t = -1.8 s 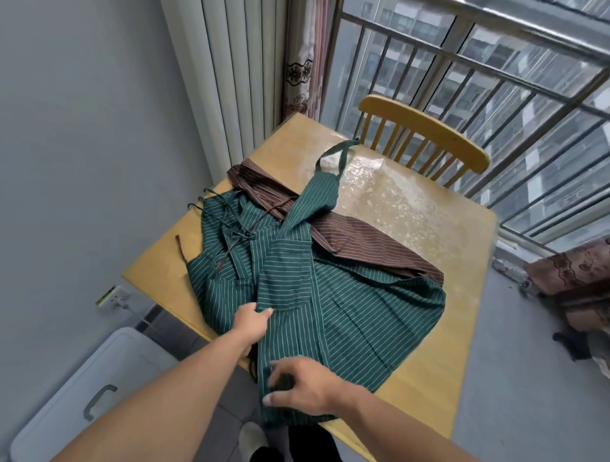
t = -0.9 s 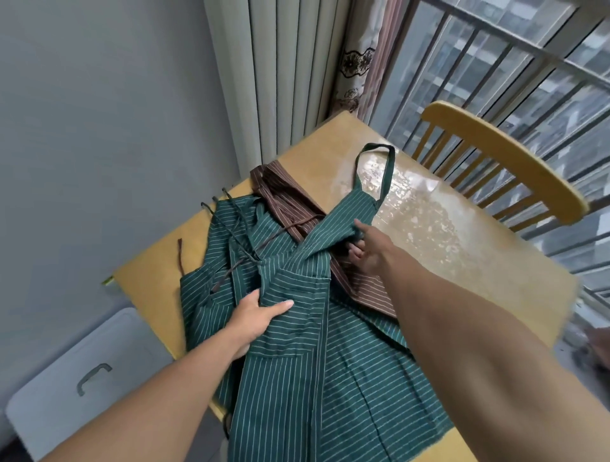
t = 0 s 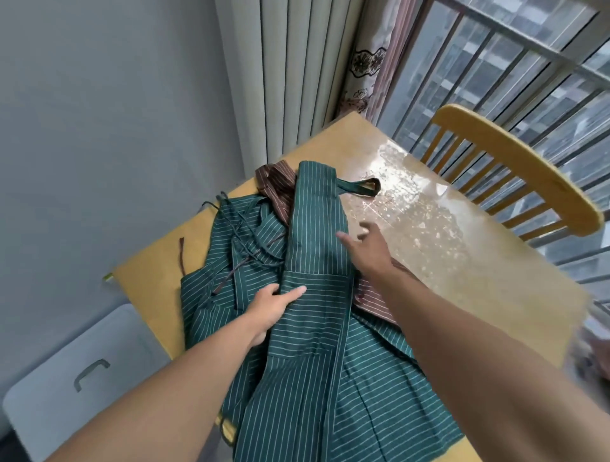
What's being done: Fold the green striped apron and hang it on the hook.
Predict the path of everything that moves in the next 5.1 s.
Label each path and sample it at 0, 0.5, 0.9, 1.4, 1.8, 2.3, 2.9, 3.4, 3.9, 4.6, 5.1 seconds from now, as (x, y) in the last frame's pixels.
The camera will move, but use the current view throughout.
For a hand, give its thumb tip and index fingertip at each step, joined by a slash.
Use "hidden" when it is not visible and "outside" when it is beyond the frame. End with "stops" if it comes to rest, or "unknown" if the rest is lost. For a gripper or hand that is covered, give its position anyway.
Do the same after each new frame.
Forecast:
green striped apron: (310, 310) (309, 313) (342, 352) (349, 378) (365, 380) (335, 412) (349, 346) (363, 320) (376, 308) (384, 311) (377, 320)
left hand: (310, 282)/(280, 282) (299, 282)/(297, 276) (350, 278)/(325, 295) (352, 309)/(364, 320) (349, 291)/(371, 308) (346, 222)/(380, 183) (372, 238)/(369, 244) (387, 209)/(383, 218) (394, 196)/(397, 201) (433, 227)/(431, 217) (419, 215)/(409, 205)
right hand: (338, 232)/(361, 225) (334, 292)/(323, 303) (344, 390)/(330, 316) outside/(346, 421) (400, 374)/(380, 343) outside (378, 317)/(373, 309) (418, 216)/(440, 169) (430, 185)/(431, 162) (461, 160)/(481, 161) (439, 210)/(422, 221)

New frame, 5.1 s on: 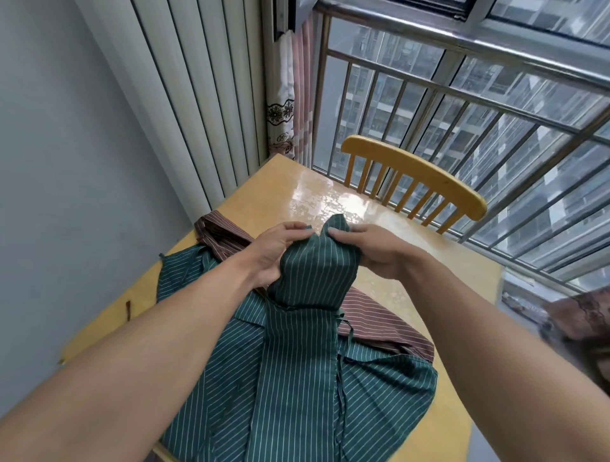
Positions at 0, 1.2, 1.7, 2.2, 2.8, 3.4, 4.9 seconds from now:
green striped apron: (302, 333) (303, 320) (300, 344) (299, 384) (296, 389) (287, 378) (283, 345)
left hand: (315, 236)/(312, 228) (322, 145)/(299, 159) (285, 328)/(265, 314) (292, 420)/(271, 404) outside (255, 411)/(260, 399) (269, 291)/(272, 295)
right hand: (329, 229)/(326, 239) (336, 220)/(332, 212) (320, 328)/(335, 322) (313, 451)/outside (347, 460)/(334, 444) (332, 378)/(329, 381) (336, 412)/(346, 417)

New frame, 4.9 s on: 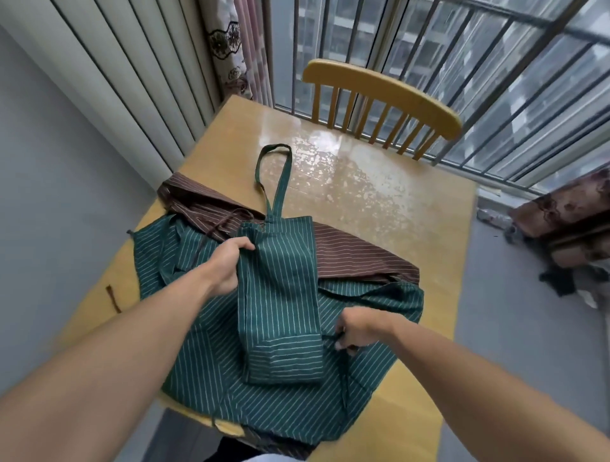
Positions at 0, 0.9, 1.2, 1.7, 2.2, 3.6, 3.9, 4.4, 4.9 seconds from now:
green striped apron: (280, 297) (290, 293) (288, 292) (290, 287) (285, 286) (283, 349) (282, 346) (282, 343) (288, 342)
left hand: (256, 249)/(259, 252) (280, 225)/(280, 220) (270, 224)/(264, 221) (289, 273)/(293, 246) (281, 287)/(286, 275) (265, 341)/(241, 321) (253, 336)/(249, 324) (255, 329)/(248, 321) (285, 363)/(280, 309)
right hand: (340, 344)/(348, 345) (314, 259)/(327, 252) (311, 256)/(325, 259) (310, 255)/(321, 240) (311, 341)/(294, 312) (306, 343)/(324, 314) (308, 334)/(321, 323) (306, 352)/(323, 313) (311, 357)/(326, 314)

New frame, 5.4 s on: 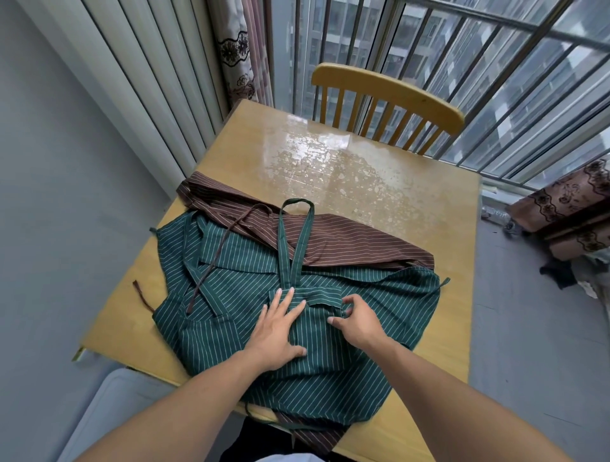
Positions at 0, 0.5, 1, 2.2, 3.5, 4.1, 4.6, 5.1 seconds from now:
green striped apron: (313, 328) (313, 345) (321, 332) (322, 342) (348, 349) (338, 327) (349, 329) (342, 313)
left hand: (310, 346)/(303, 295) (297, 328)/(274, 318) (292, 284)/(283, 278) (297, 323)/(300, 324) (306, 313)/(293, 310) (282, 281)/(284, 281) (281, 239)/(272, 242) (281, 195)/(250, 165)
right hand: (327, 315)/(340, 303) (361, 375)/(348, 396) (365, 391)/(341, 382) (355, 387)/(346, 367) (385, 363)/(383, 357) (400, 394)/(384, 390) (410, 392)/(424, 407) (408, 388)/(421, 398)

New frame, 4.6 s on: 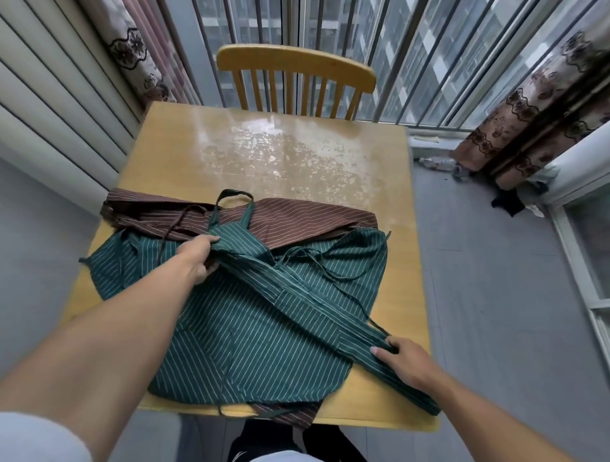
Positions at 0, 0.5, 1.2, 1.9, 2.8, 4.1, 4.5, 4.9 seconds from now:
green striped apron: (305, 305) (291, 291) (304, 297) (290, 296) (277, 305) (269, 292) (281, 294) (275, 297)
left hand: (217, 235)/(212, 241) (201, 190)/(158, 167) (325, 305)/(302, 265) (356, 338)/(339, 303) (226, 280)/(229, 248) (248, 237)/(252, 250) (240, 236)/(265, 247) (254, 252)/(250, 256)
right hand: (373, 347)/(388, 357) (373, 343)/(386, 350) (387, 366)/(413, 353) (402, 341)/(410, 350) (276, 264)/(269, 271) (265, 279)/(257, 274) (270, 250)/(262, 243) (267, 252)/(265, 222)

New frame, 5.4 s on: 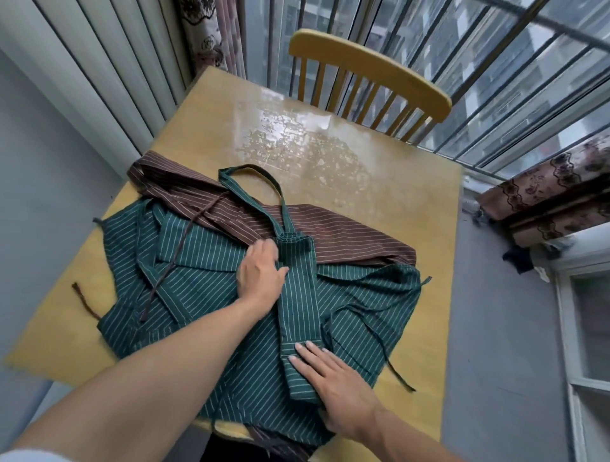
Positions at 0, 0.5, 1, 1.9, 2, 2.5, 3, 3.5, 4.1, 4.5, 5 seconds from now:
green striped apron: (300, 316) (303, 334) (295, 322) (292, 320) (293, 320) (297, 319) (294, 318) (294, 318) (289, 318) (302, 306) (306, 308)
left hand: (286, 266)/(275, 259) (284, 372)/(309, 329) (299, 323)/(288, 309) (284, 310)/(268, 314) (282, 309)/(268, 309) (297, 306)/(267, 289) (293, 299)/(283, 306) (288, 289)/(296, 305) (279, 294)/(282, 281) (314, 350)/(311, 301) (313, 329)/(309, 298)
right hand: (316, 402)/(291, 350) (320, 379)/(319, 367) (289, 306)/(291, 292) (288, 305)/(307, 290) (296, 335)/(311, 314) (402, 370)/(413, 358) (301, 311)/(318, 300) (299, 346)/(304, 326) (304, 318)/(301, 308) (313, 299)/(298, 281) (302, 307)/(314, 287)

